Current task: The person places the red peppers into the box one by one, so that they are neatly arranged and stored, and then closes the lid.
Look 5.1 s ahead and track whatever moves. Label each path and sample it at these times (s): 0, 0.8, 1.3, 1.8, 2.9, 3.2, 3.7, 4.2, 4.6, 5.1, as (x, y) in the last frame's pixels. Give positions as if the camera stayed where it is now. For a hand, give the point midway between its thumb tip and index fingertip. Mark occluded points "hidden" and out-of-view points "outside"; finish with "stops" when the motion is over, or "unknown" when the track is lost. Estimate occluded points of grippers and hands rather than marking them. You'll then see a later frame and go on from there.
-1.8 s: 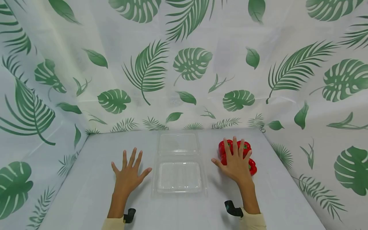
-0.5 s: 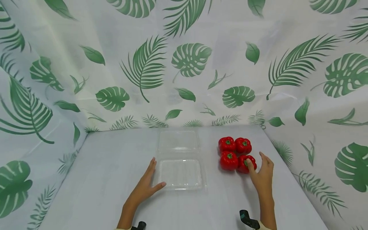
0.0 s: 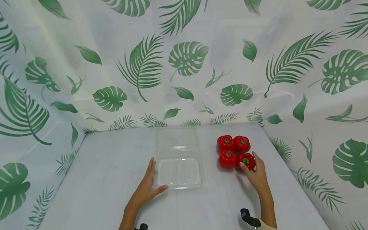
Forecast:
red bell pepper: (246, 162) (246, 161) (249, 163) (254, 163) (257, 158) (252, 154) (226, 150) (197, 152) (185, 156) (177, 161)
right hand: (253, 157) (250, 160) (256, 161) (264, 161) (270, 154) (265, 151) (236, 147) (207, 150) (193, 154) (182, 159)

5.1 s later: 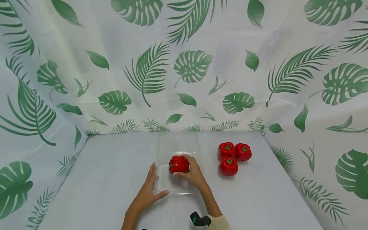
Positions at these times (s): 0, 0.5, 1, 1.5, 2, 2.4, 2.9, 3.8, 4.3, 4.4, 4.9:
red bell pepper: (179, 165) (172, 167) (169, 166) stops
right hand: (184, 164) (177, 166) (174, 165) (173, 164) (174, 164) (175, 164) (175, 165) (176, 165) (181, 164) (182, 162) (198, 152)

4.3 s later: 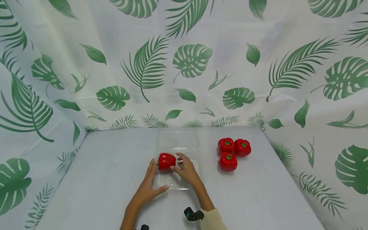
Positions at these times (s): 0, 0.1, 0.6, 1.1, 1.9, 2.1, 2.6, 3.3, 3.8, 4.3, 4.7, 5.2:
red bell pepper: (228, 162) (228, 162) (228, 162) (228, 162) (229, 161) (228, 161) (229, 160) (229, 161) (228, 160) (224, 155) (218, 153) (210, 153)
right hand: (180, 160) (181, 159) (198, 148) (232, 146) (234, 158) (234, 158) (233, 160) (233, 160) (232, 160) (228, 155) (224, 154) (217, 154)

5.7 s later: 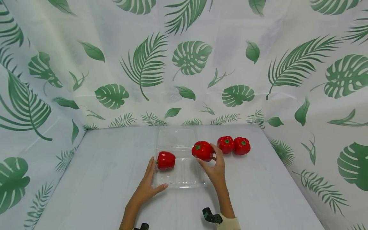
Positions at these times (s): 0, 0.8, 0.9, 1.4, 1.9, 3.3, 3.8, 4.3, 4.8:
red bell pepper: (202, 151) (193, 154) (192, 154) (190, 157) stops
right hand: (210, 152) (200, 154) (198, 155) (196, 156) (194, 158) (195, 159) stops

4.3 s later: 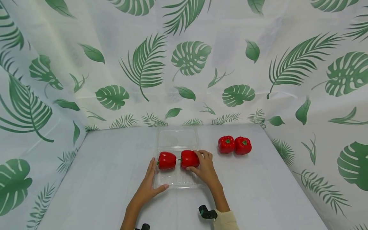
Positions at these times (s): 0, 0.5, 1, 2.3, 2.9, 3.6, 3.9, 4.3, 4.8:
right hand: (197, 160) (197, 160) (197, 160) (199, 158) (221, 151) (249, 148) (249, 148) (250, 147) (252, 147)

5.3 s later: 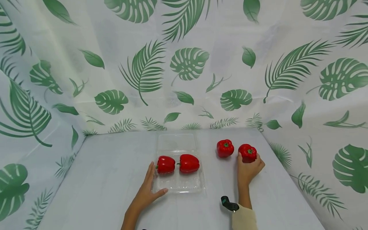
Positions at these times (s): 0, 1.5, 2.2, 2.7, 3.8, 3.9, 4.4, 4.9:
red bell pepper: (247, 153) (247, 156) (243, 157) (232, 155) (198, 162) (193, 164) (181, 171) (175, 175)
right hand: (255, 153) (253, 155) (248, 154) (236, 153) (205, 162) (200, 164) (187, 169) (180, 173)

